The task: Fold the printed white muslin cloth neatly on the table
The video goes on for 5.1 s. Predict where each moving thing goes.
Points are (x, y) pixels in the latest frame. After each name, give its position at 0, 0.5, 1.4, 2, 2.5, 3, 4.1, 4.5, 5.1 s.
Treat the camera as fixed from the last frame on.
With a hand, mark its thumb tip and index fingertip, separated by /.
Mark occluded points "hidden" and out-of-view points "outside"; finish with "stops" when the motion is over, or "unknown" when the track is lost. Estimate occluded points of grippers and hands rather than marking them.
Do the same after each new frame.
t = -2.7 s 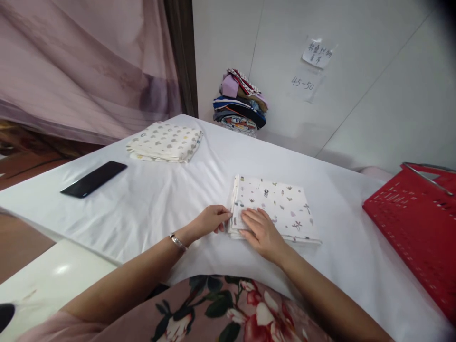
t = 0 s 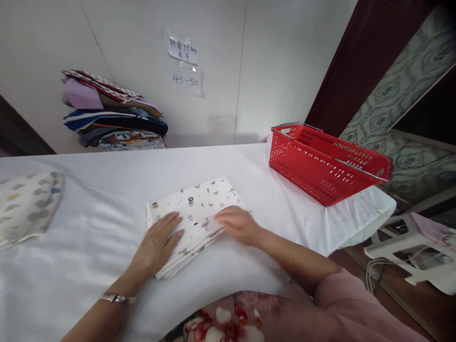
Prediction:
left hand: (181, 233)/(182, 219) (187, 248)/(190, 230) (189, 256)/(191, 233) (192, 253)/(192, 233) (251, 218)/(250, 212) (251, 214)/(248, 213) (248, 215)/(247, 215) (239, 223)/(239, 220) (203, 244)/(203, 240)
right hand: (224, 224)/(216, 224) (249, 206)/(251, 215) (250, 212)/(243, 209) (254, 214)/(248, 212) (255, 214)/(249, 212) (255, 213)/(250, 212) (253, 216)/(249, 212) (252, 216)/(248, 212) (252, 217)/(245, 211)

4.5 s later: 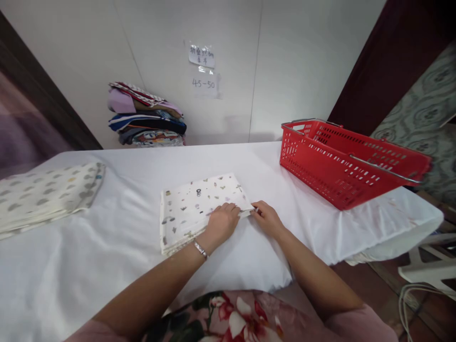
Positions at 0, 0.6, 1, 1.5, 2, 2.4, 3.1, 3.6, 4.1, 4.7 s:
white muslin cloth with small animal prints: (204, 208) (203, 207) (200, 208) (200, 208) (200, 209) (201, 207) (205, 210) (208, 210) (206, 207) (187, 189)
left hand: (237, 216)/(239, 214) (201, 232)/(203, 228) (206, 230)/(207, 228) (214, 222)/(212, 227) (214, 230)/(215, 227) (196, 242)/(204, 233) (191, 226)/(191, 213) (168, 212)/(160, 205) (166, 198)/(158, 193) (150, 201)/(145, 194)
right hand: (252, 212)/(249, 208) (252, 212)/(245, 207) (245, 216)/(238, 210) (239, 212)/(235, 214) (242, 219)/(235, 216) (245, 221)/(234, 215) (226, 202)/(227, 191) (235, 195)/(241, 183) (228, 191)/(236, 180) (215, 182)/(223, 173)

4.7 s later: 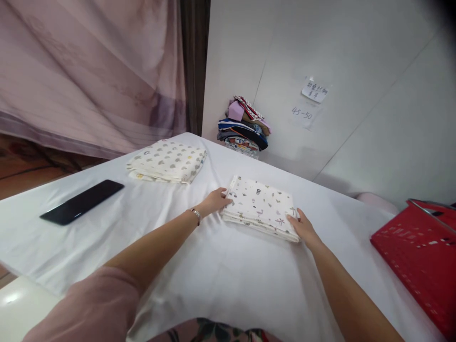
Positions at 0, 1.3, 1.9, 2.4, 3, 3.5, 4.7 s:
left hand: (233, 202)/(228, 191) (223, 211)/(220, 215) (223, 214)/(220, 217) (223, 214)/(221, 216) (223, 216)/(220, 219) stops
right hand: (289, 216)/(297, 209) (228, 212)/(224, 212) (229, 212)/(226, 212) (226, 216)/(224, 211) (232, 212)/(228, 212) (226, 220)/(226, 216) (228, 218)/(227, 215)

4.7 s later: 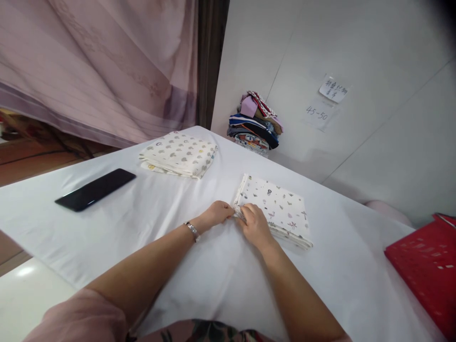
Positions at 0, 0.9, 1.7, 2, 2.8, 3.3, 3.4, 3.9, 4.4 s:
white muslin cloth with small animal prints: (273, 209) (274, 209) (273, 209) (273, 208) (272, 211) (271, 206) (271, 207) (269, 207) (273, 218)
left hand: (233, 213)/(230, 218) (237, 211)/(233, 214) (236, 209)/(231, 212) (237, 216)/(233, 215) (241, 214)/(237, 204) (242, 209)/(233, 201) (242, 210)/(233, 201) (239, 215)/(231, 202) (240, 222)/(234, 209)
right hand: (239, 217)/(238, 213) (247, 211)/(243, 209) (246, 212)/(243, 208) (246, 211)/(244, 205) (247, 213)/(239, 204) (250, 227)/(247, 213) (266, 235)/(264, 221) (316, 239)/(315, 233) (312, 240)/(312, 229)

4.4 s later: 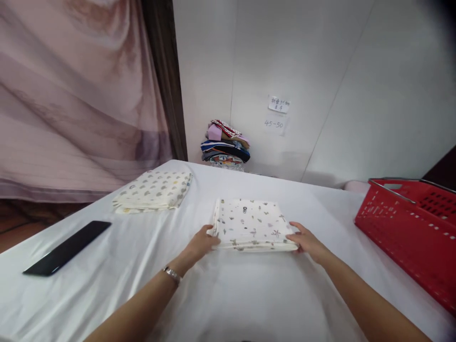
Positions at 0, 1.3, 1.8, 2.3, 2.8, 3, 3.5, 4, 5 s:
left hand: (218, 237)/(213, 227) (247, 243)/(247, 245) (245, 247)/(246, 249) (236, 241)/(233, 247) (231, 225)/(226, 213) (229, 226)/(226, 215) (233, 210)/(227, 201) (225, 212)/(217, 202) (225, 219)/(214, 209)
right hand: (286, 233)/(288, 223) (274, 243)/(271, 247) (280, 247)/(271, 249) (279, 251)/(272, 254) (264, 222)/(264, 213) (265, 224)/(266, 215) (260, 212)/(263, 203) (270, 216)/(272, 206) (284, 231)/(286, 220)

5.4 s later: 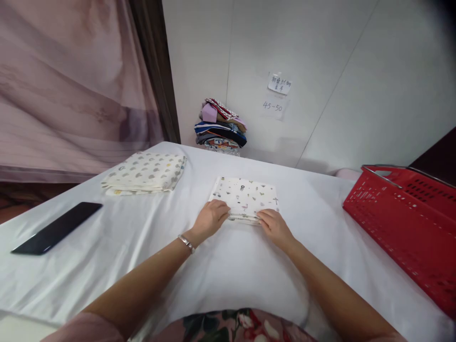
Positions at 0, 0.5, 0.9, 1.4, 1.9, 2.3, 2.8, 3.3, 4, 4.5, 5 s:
white muslin cloth with small animal prints: (244, 199) (244, 199) (244, 199) (244, 201) (244, 201) (245, 201) (250, 207) (260, 214) stops
left hand: (227, 213)/(230, 210) (231, 211)/(230, 215) (232, 216)/(231, 217) (236, 218)/(236, 219) (228, 212)/(229, 206) (222, 204)/(223, 199) (225, 218)/(219, 210) (220, 204)/(224, 199) (217, 203)/(224, 201) (218, 203)/(222, 204) (224, 202)/(230, 198)
right hand: (260, 220)/(254, 215) (254, 216)/(252, 218) (255, 219)/(252, 223) (250, 226)/(244, 216) (252, 230)/(247, 216) (268, 222)/(267, 211) (281, 210)/(280, 197) (248, 231)/(244, 214) (236, 246)/(231, 229) stops

